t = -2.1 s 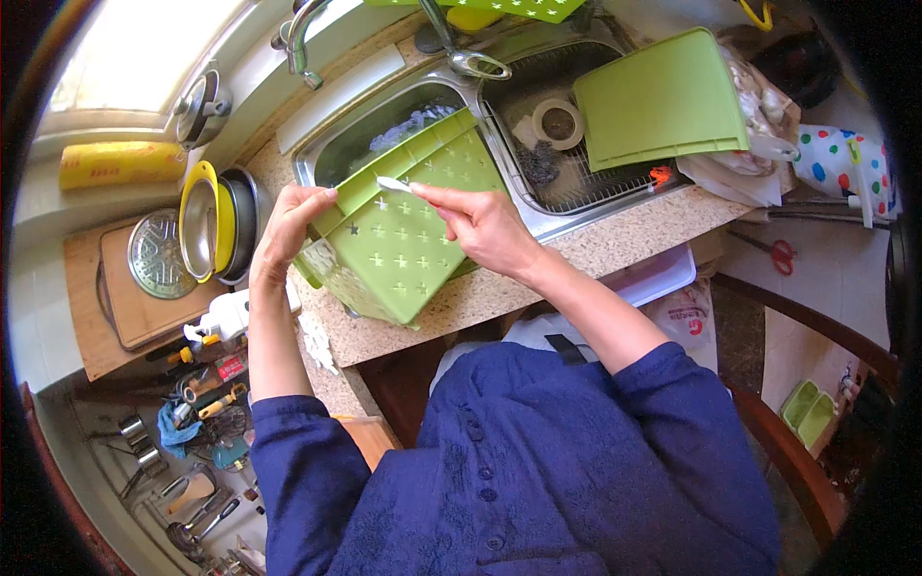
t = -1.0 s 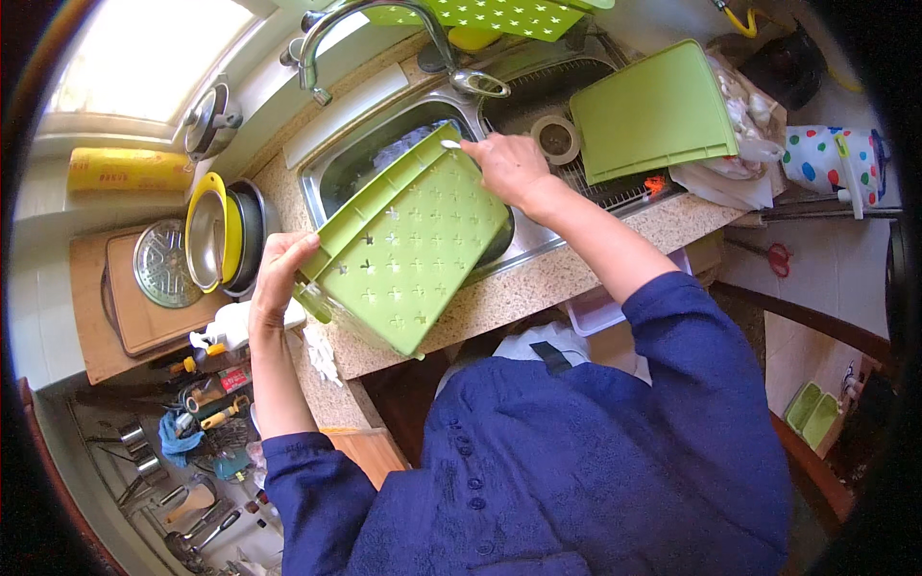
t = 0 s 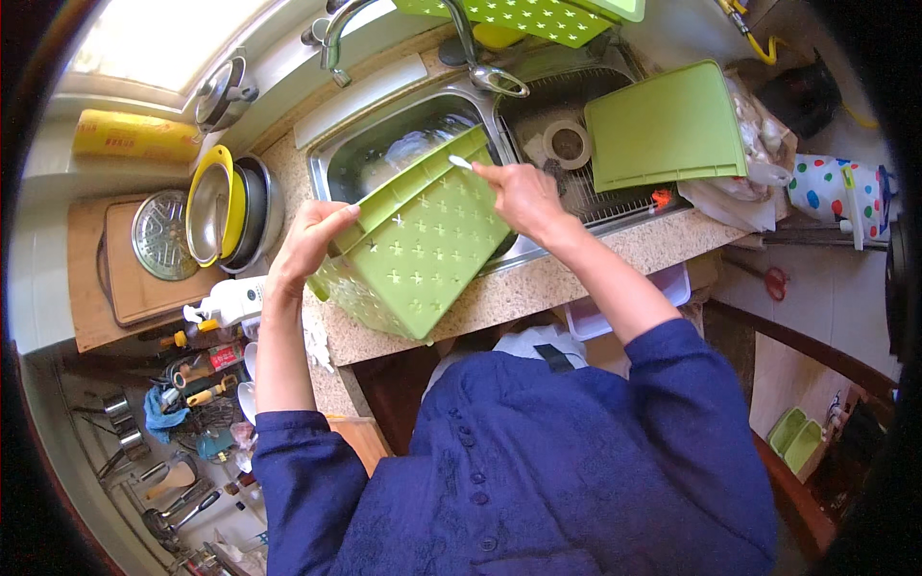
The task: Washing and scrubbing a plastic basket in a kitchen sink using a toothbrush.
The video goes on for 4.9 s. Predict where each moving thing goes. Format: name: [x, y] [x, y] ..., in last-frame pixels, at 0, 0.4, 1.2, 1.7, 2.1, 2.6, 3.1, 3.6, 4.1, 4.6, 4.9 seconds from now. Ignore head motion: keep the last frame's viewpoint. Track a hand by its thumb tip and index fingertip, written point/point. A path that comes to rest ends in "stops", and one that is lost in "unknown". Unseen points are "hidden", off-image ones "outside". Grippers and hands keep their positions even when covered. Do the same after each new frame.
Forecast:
green perforated plastic basket: [412, 239] [408, 240] [393, 249] [393, 257] [394, 261] [394, 255] [414, 249] [418, 253] [416, 254] [418, 256] [414, 241]
white and pink toothbrush: [473, 167] [462, 183] [366, 209] [382, 218] [398, 216] [378, 206] [514, 162] [505, 120] [519, 168] [532, 141] [518, 142]
left hand: [355, 209]/[355, 239] [352, 205]/[357, 236] [336, 189]/[343, 217] [353, 192]/[356, 215] [361, 196]/[364, 225] [336, 188]/[350, 213] [349, 260]/[349, 273] [354, 285]/[353, 286] [353, 304]/[354, 295] [355, 325]/[354, 308] [346, 341]/[343, 313]
right hand: [491, 183]/[477, 170] [467, 194]/[453, 185] [425, 224]/[383, 209] [428, 221]/[396, 214] [444, 205]/[408, 206] [439, 203]/[386, 205] [520, 177]/[510, 164] [538, 140]/[518, 121] [536, 182]/[525, 171] [538, 152]/[530, 155] [520, 140]/[509, 155]

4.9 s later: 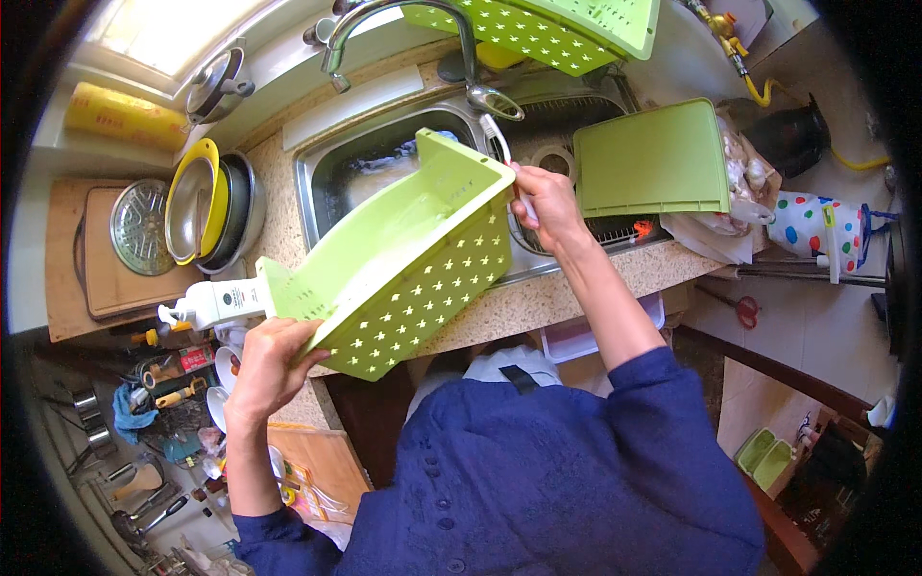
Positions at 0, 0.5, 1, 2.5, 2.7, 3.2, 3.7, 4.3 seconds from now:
green perforated plastic basket: [401, 259] [393, 235] [391, 229] [408, 230] [419, 229] stops
white and pink toothbrush: [511, 167] [467, 200] [521, 239] [468, 262] [471, 194] [480, 207] [482, 248] [485, 191]
left hand: [326, 356]/[324, 327] [402, 281]/[382, 244] [438, 289]/[419, 272] [431, 286]/[412, 271] [436, 286]/[415, 273] [433, 280]/[410, 265] [426, 282]/[408, 265] [433, 303]/[403, 290]
right hand: [513, 165]/[501, 179] [482, 221]/[463, 227] [539, 255]/[522, 227] [477, 271]/[458, 244] [470, 215]/[457, 201] [481, 203]/[464, 188] [479, 228]/[459, 214] [485, 185]/[472, 171]

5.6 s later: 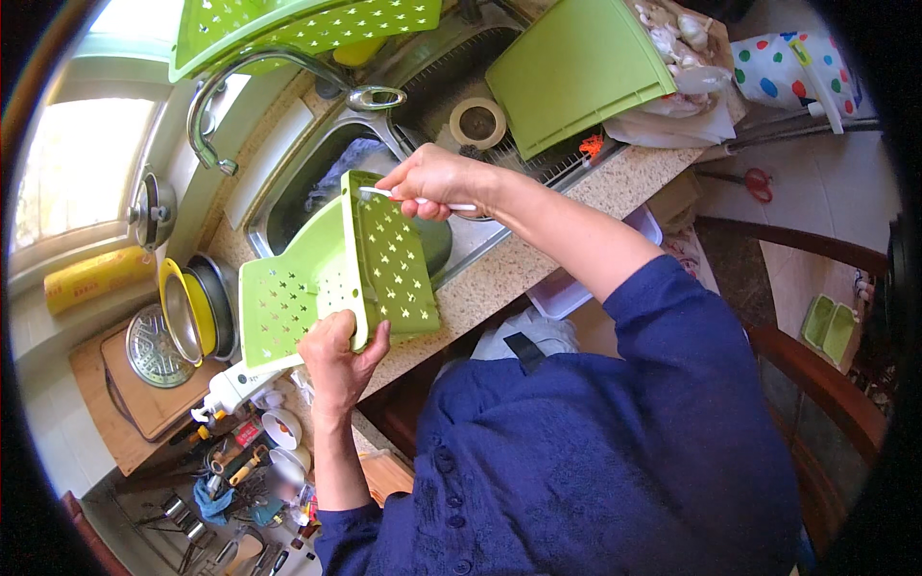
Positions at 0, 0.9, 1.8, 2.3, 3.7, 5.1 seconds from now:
green perforated plastic basket: [340, 274] [337, 281] [336, 277] [336, 277] [330, 280] [320, 235]
white and pink toothbrush: [408, 197] [372, 204] [375, 218] [406, 232] [451, 236] [369, 164]
left hand: [380, 324]/[350, 338] [387, 323]/[354, 337] [381, 313]/[350, 326] [380, 308]/[349, 321] [357, 296]/[331, 306] [363, 247]/[361, 257]
right hand: [390, 199]/[374, 197] [387, 218]/[362, 202] [390, 237]/[365, 217] [403, 238]/[383, 228] [453, 256]/[429, 236] [379, 174]/[366, 157]

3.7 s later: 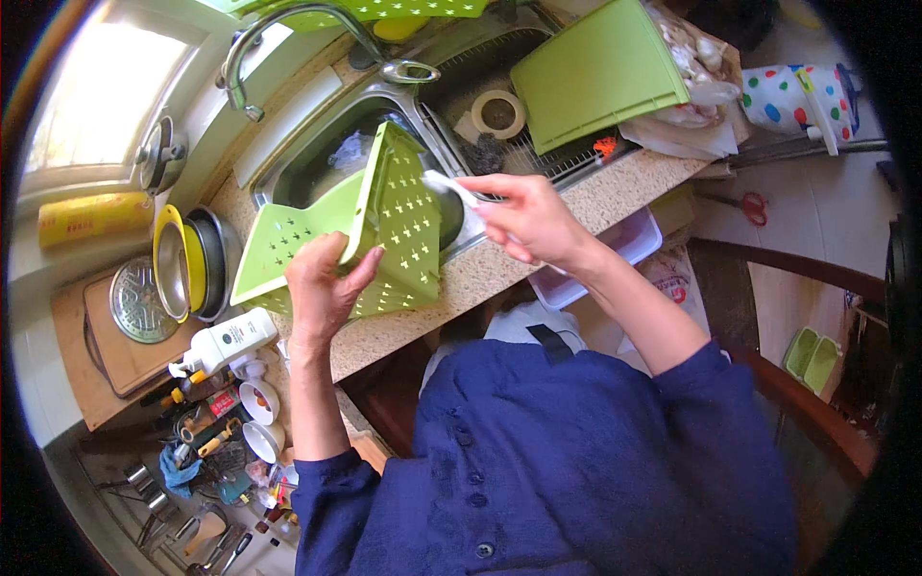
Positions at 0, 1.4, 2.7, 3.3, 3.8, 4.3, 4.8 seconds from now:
green perforated plastic basket: [346, 233] [336, 197] [328, 199] [340, 183] [343, 187] [346, 196] [337, 193]
white and pink toothbrush: [475, 202] [397, 132] [459, 68] [463, 59] [396, 92] [309, 136] [333, 100]
chrome faucet lever handle: [413, 72] [413, 72] [413, 72] [424, 71] [394, 73] stops
left hand: [371, 253]/[342, 260] [379, 212]/[374, 223] [311, 185]/[333, 198] [276, 145]/[302, 158] [269, 146]/[294, 157] [272, 150]/[289, 146] [276, 152]/[290, 146]
right hand: [476, 220]/[453, 200] [407, 142]/[395, 125] [451, 77]/[455, 76] [452, 62]/[449, 64] [401, 95]/[395, 86] [325, 130]/[309, 131] [344, 103]/[330, 97]

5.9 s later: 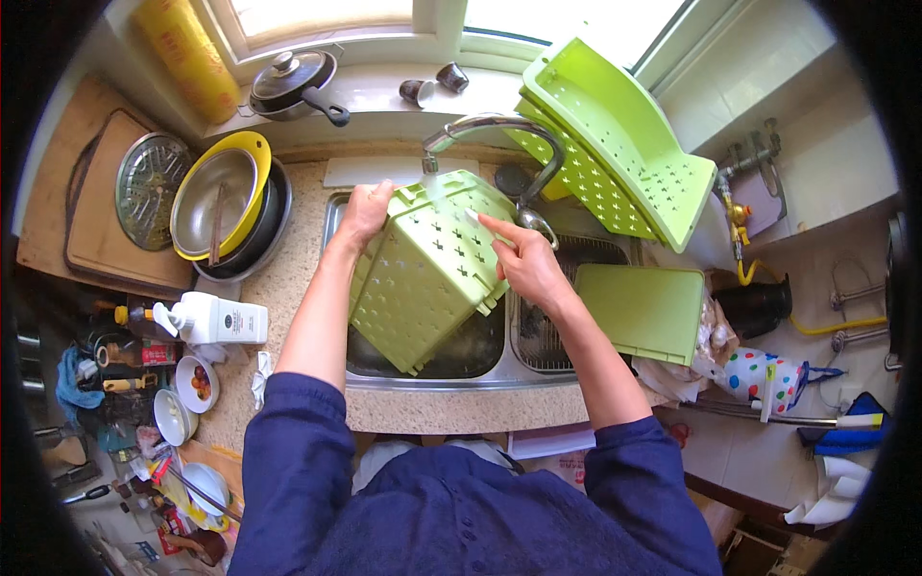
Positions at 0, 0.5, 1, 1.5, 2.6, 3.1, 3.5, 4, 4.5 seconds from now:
white and pink toothbrush: [493, 232] [441, 205] [431, 209] [473, 213] [463, 227] [529, 273] [523, 303] [526, 311] [525, 279]
left hand: [391, 181]/[408, 189] [392, 175]/[401, 198] [392, 177]/[406, 207] [391, 174]/[404, 198] [409, 202]/[418, 200] [390, 213]/[403, 215] [385, 279]/[398, 260] [417, 328]/[419, 299] [403, 308]/[383, 296]
right hand: [496, 243]/[483, 220] [444, 216]/[431, 194] [444, 220]/[426, 204] [467, 187]/[453, 192] [450, 201]/[439, 201] [521, 253]/[508, 250] [518, 285]/[511, 281] [529, 289]/[517, 283] [511, 272]/[515, 268]

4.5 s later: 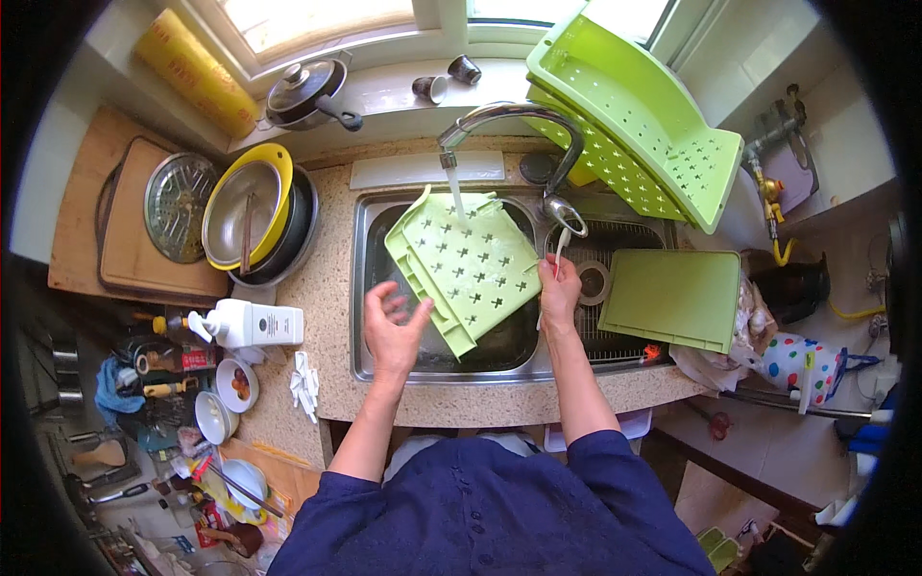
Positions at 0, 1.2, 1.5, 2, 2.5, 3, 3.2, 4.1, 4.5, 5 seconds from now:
green perforated plastic basket: [464, 268] [448, 276] [448, 276] [443, 275] [440, 278] [438, 270] [440, 262] [413, 283] [419, 291] [435, 286]
white and pink toothbrush: [556, 266] [539, 277] [533, 291] [549, 274] [502, 231] [530, 300] [524, 291] [448, 194] [461, 221] [484, 285]
left hand: [431, 303]/[412, 292] [452, 204]/[449, 193] [450, 203]/[448, 196] [440, 199]/[440, 192] [445, 205]/[439, 194] [412, 206]/[396, 205] [399, 207]/[383, 209] [436, 258]/[410, 224] [429, 264]/[416, 243] [422, 330]/[414, 306]
right hand: [541, 261]/[546, 256] [542, 283]/[545, 280] [542, 291]/[546, 290] [550, 279]/[550, 277] [495, 226]/[495, 226] [532, 305]/[527, 303] [521, 301]/[515, 296] [450, 191]/[442, 198] [467, 220]/[454, 225] [503, 288]/[489, 278]

